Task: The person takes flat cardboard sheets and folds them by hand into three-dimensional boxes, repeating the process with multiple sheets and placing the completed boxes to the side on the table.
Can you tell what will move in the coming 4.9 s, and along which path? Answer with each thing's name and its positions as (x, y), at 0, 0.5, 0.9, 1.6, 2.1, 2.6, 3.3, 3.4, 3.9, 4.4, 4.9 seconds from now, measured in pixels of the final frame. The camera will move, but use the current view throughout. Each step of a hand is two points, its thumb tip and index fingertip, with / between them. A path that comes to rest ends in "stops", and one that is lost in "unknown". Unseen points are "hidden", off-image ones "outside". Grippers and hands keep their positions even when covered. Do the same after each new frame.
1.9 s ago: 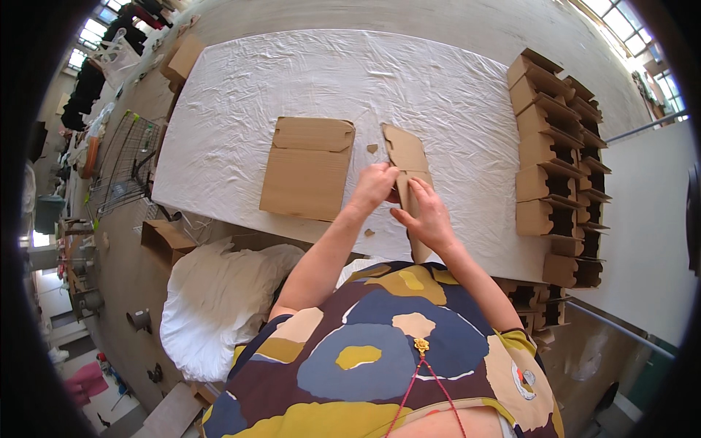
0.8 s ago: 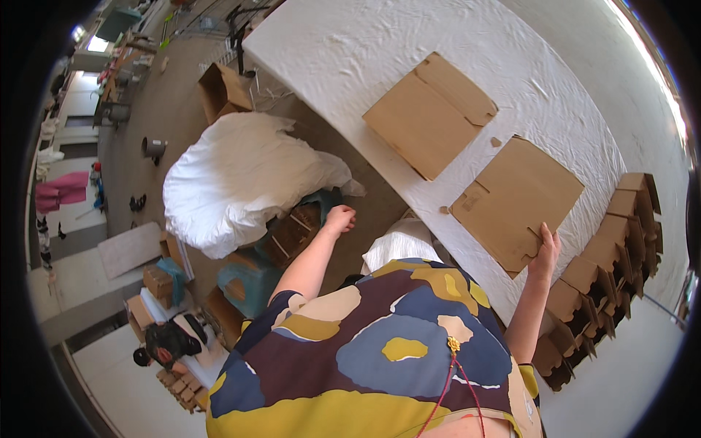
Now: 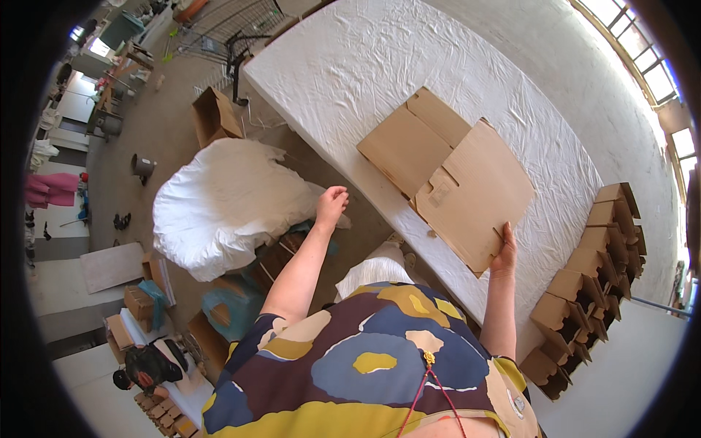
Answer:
brown cardboard box blank: (474, 197) (454, 178) (431, 164) (419, 156) (351, 94) (304, 60) (342, 77) (347, 82) (356, 90) stops
stack of flat cardboard sheets: (407, 140) (402, 132) (421, 148) (405, 135) (339, 75) (298, 44) (296, 52) (300, 52) stops
left hand: (345, 192)/(346, 189) (375, 140)/(365, 134) (399, 147)/(392, 140) (387, 138)/(383, 135) (314, 87)/(320, 87) (277, 52)/(285, 55) (277, 53)/(282, 53) (276, 50)/(282, 50) (269, 42)/(277, 46) (261, 40)/(273, 45) (254, 42)/(266, 44)
right hand: (507, 223)/(496, 217) (486, 200)/(475, 196) (459, 186)/(455, 183) (449, 181)/(444, 179) (382, 113)/(382, 113) (320, 74)/(325, 74) (358, 91)/(357, 91) (363, 96)/(362, 96) (373, 103)/(372, 103) (371, 101)/(381, 98) (371, 102)/(380, 98)

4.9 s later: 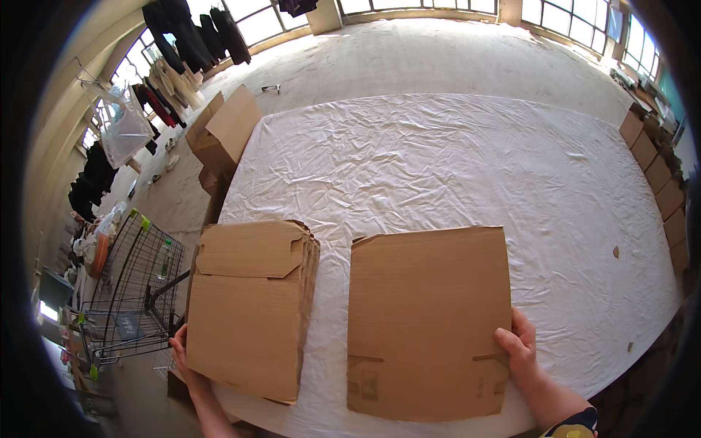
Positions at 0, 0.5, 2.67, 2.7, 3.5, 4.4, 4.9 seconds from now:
brown cardboard box blank: (428, 324) (425, 320) outside outside outside outside outside
stack of flat cardboard sheets: (251, 308) (253, 286) outside stops
left hand: (169, 338)/(188, 325) (173, 330)/(189, 317) outside outside outside outside outside
right hand: (500, 331)/(489, 308) (490, 313)/(478, 290) outside outside outside/(401, 433) (570, 348)/(566, 326) (514, 434)/(520, 406)

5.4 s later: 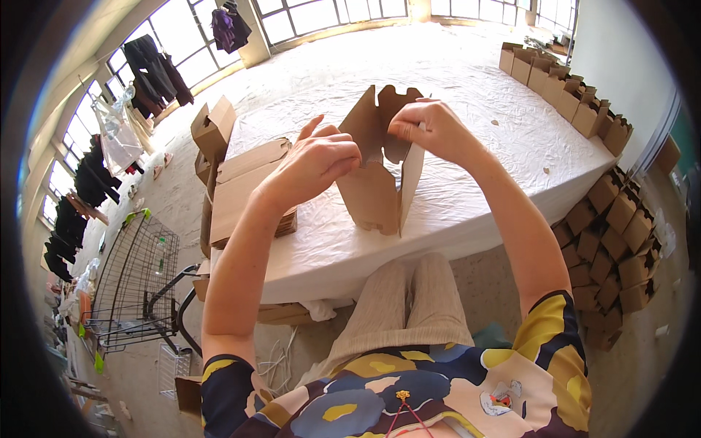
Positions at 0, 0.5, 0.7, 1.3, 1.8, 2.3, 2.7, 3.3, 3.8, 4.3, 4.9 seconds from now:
left hand: (354, 161)/(354, 164) (354, 160)/(357, 167) (358, 159)/(362, 166) (351, 143)/(373, 134) (361, 154)/(367, 159) (363, 153)/(367, 151) (366, 155)/(368, 159) (386, 168)/(379, 152) (339, 170)/(340, 165) (331, 147)/(332, 137) (336, 147)/(345, 140)
right hand: (391, 129)/(396, 132) (395, 154)/(397, 162) (388, 158)/(394, 163) (404, 161)/(406, 165) (401, 162)/(405, 167) (397, 160)/(405, 157) (387, 161)/(396, 151) (427, 128)/(394, 114) (414, 126)/(418, 118) (408, 124)/(427, 132) (403, 130)/(415, 134)

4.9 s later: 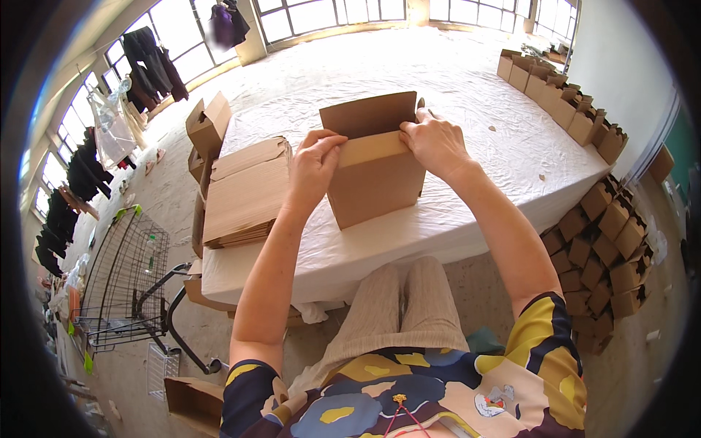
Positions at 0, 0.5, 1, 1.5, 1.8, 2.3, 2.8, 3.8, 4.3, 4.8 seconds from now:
brown cardboard box blank: (373, 164) (376, 162) (384, 168) (386, 172) (388, 169) (391, 167) (396, 168) (380, 170) (384, 180) (375, 175)
left hand: (334, 147)/(344, 141) (372, 170)/(373, 144) (337, 169)/(372, 147) (332, 171)/(376, 160) (381, 196)/(387, 163) (389, 169)/(383, 168) (391, 159)/(396, 150) (365, 184)/(368, 161) (361, 170)/(352, 164) (335, 157)/(335, 138)
right hand: (403, 133)/(414, 137) (405, 139)/(415, 141) (422, 112)/(426, 101) (427, 131)/(423, 139) (431, 127)/(419, 110) (429, 127)/(422, 121) (431, 133)/(424, 136) (395, 137)/(406, 116) (407, 140)/(404, 135) (398, 133)/(405, 141)

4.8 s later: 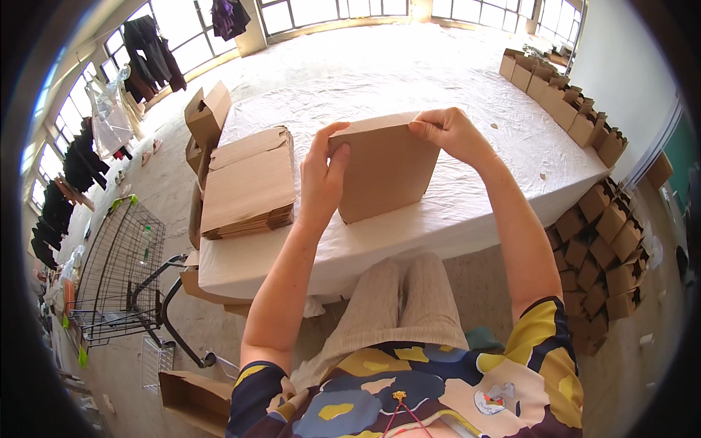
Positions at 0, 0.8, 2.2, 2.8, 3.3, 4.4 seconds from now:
left hand: (344, 147)/(344, 128) (348, 147)/(350, 144) (377, 127)/(375, 134) (392, 146)/(379, 134) (381, 138)/(362, 137) (373, 140)/(370, 136)
right hand: (408, 126)/(414, 135) (399, 135)/(411, 114) (399, 153)/(385, 147) (386, 162)/(375, 153) (391, 151)/(387, 146) (391, 151)/(387, 140)

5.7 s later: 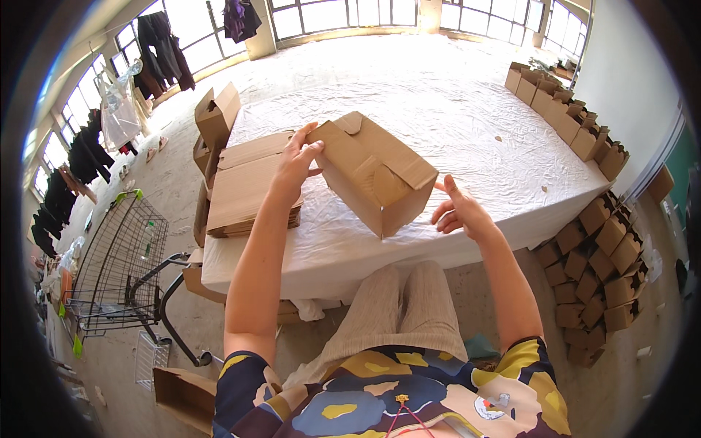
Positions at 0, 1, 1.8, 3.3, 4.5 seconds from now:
left hand: (320, 143)/(318, 124) (310, 163)/(317, 150) (312, 152)/(330, 148) (337, 160)/(334, 151) (392, 201)/(395, 187)
right hand: (444, 176)/(435, 189) (415, 195)/(426, 170) (413, 163)/(414, 144) (401, 158)/(418, 157) (415, 189)/(418, 163)

